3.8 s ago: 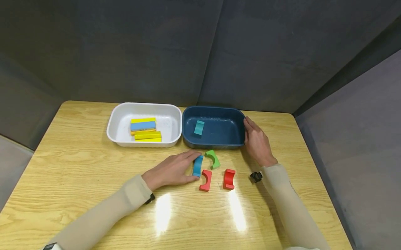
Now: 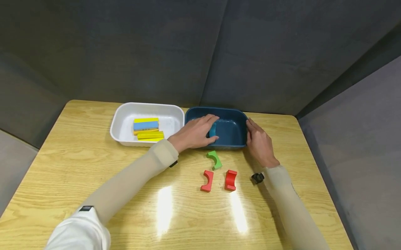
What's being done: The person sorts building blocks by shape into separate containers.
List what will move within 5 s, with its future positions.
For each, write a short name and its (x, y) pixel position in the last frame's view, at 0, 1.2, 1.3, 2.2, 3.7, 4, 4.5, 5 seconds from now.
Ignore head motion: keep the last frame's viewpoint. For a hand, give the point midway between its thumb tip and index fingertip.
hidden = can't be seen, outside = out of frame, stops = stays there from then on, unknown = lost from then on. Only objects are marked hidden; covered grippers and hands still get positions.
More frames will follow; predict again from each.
red arch block: (209, 181) (209, 181) (209, 181) (209, 181) (209, 181) (209, 181) (209, 181) (208, 173)
left hand: (224, 128) (218, 153) (218, 157) (212, 174) unknown

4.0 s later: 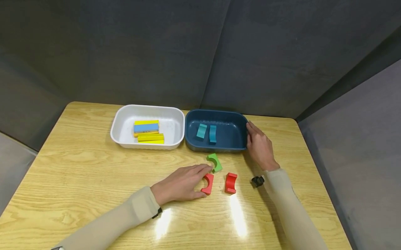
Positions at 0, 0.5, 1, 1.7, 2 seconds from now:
red arch block: (209, 184) (209, 183) (208, 175) (210, 153) (213, 143)
left hand: (215, 179) (214, 181) (213, 174) (215, 153) (218, 143)

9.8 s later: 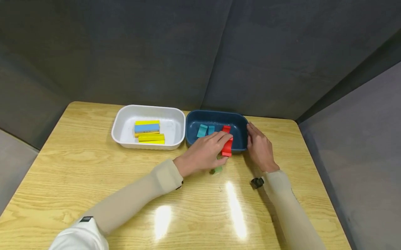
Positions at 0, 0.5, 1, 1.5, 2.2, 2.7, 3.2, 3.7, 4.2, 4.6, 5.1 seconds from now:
red arch block: (227, 147) (225, 137) (225, 133) hidden hidden (219, 131) stops
left hand: (235, 146) (233, 134) (232, 132) (233, 131) (235, 136) (234, 143) (235, 155) (232, 162) (225, 163) stops

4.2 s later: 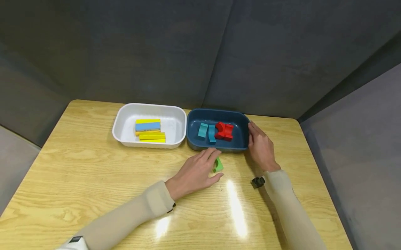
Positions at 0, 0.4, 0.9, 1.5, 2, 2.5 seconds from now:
green arch block: (218, 165) (218, 165) (219, 165) (220, 173) (223, 173) (228, 163)
left hand: (226, 162) (223, 161) (224, 162) (225, 170) (228, 168) (233, 158)

